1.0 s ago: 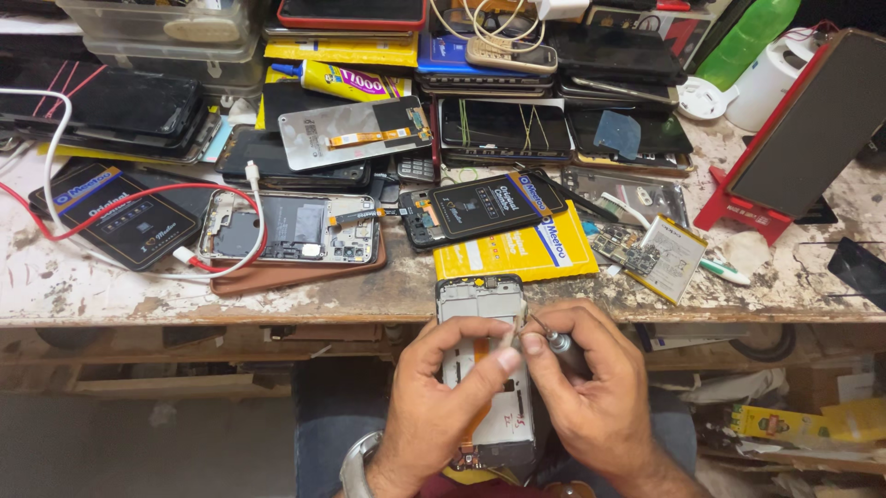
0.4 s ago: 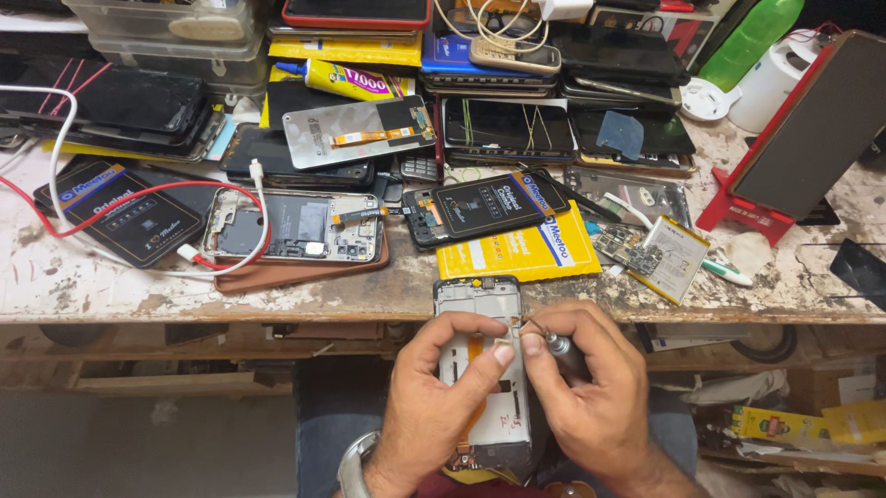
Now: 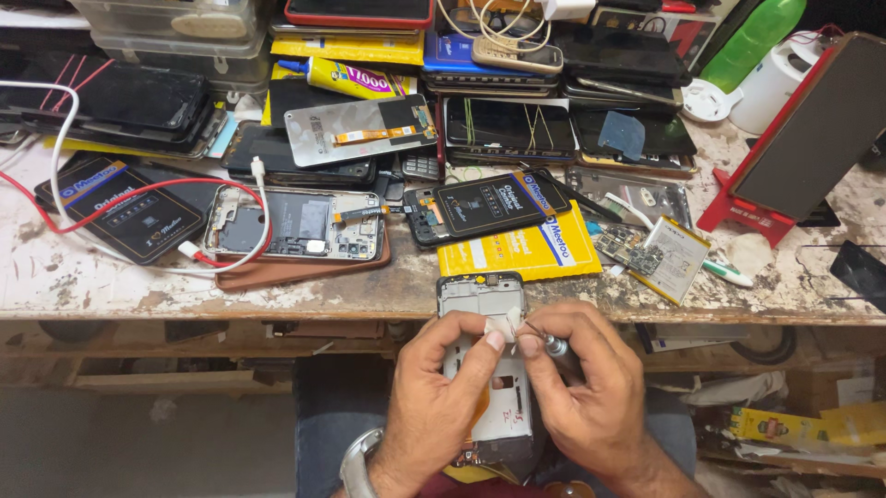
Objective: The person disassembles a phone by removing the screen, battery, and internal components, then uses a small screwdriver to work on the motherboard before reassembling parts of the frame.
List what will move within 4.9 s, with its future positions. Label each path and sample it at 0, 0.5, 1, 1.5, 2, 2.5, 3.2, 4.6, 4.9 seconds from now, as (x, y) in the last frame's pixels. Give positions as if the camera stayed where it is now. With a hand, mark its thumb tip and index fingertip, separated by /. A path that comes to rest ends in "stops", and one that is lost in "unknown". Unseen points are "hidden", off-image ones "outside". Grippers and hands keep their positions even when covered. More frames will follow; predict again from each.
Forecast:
opened phone frame with orange ribbon cable: (486, 373) (483, 372) (480, 370) (476, 364) (487, 363) (483, 361) (477, 359) (509, 261) (500, 268)
small metal screwdriver: (556, 347) (563, 330) (595, 301) (588, 300) (574, 302) (637, 245) (623, 244) (619, 271) (654, 267)
piece of white tape: (505, 326) (498, 327) (504, 333) (494, 314) (509, 307) (586, 249) (573, 239) hidden hidden
left hand: (497, 342)/(497, 339) (496, 337)/(496, 339) (492, 342)/(492, 345) (477, 328)/(482, 326) (495, 331)/(497, 318) (499, 335)/(499, 312) (491, 327)/(495, 307) (493, 177)/(538, 201) (501, 215)/(523, 200)
right hand: (528, 337)/(533, 328) (534, 329)/(534, 324) (565, 300)/(559, 299) (567, 305)/(537, 303) (548, 306)/(542, 306) (608, 246)/(600, 254) (597, 241)/(605, 237) (589, 274)/(584, 269) (624, 267)/(617, 264)

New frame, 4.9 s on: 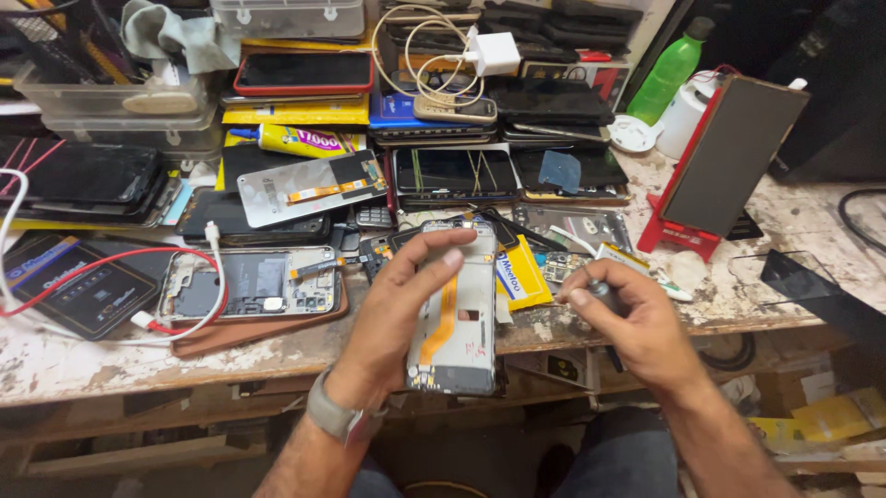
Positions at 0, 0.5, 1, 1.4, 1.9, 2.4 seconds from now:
opened phone frame with orange ribbon cable: (455, 307) (453, 382) (455, 385) (453, 392) (456, 420) (451, 419)
small metal screwdriver: (599, 292) (533, 333) (527, 349) (545, 348) (519, 373) (545, 334)
small orange flex cable: hidden hidden (485, 356) (487, 365) (474, 390) (497, 365)
left hand: (451, 258)/(471, 242) (476, 369)/(475, 354) (472, 367)/(472, 366) (469, 374)/(468, 376) (479, 408)/(470, 402) (465, 400)/(473, 376)
right hand: (573, 294)/(567, 292) (510, 341)/(506, 342) (506, 357)/(502, 355) (512, 357)/(505, 349) (505, 395)/(476, 380) (518, 355)/(510, 344)

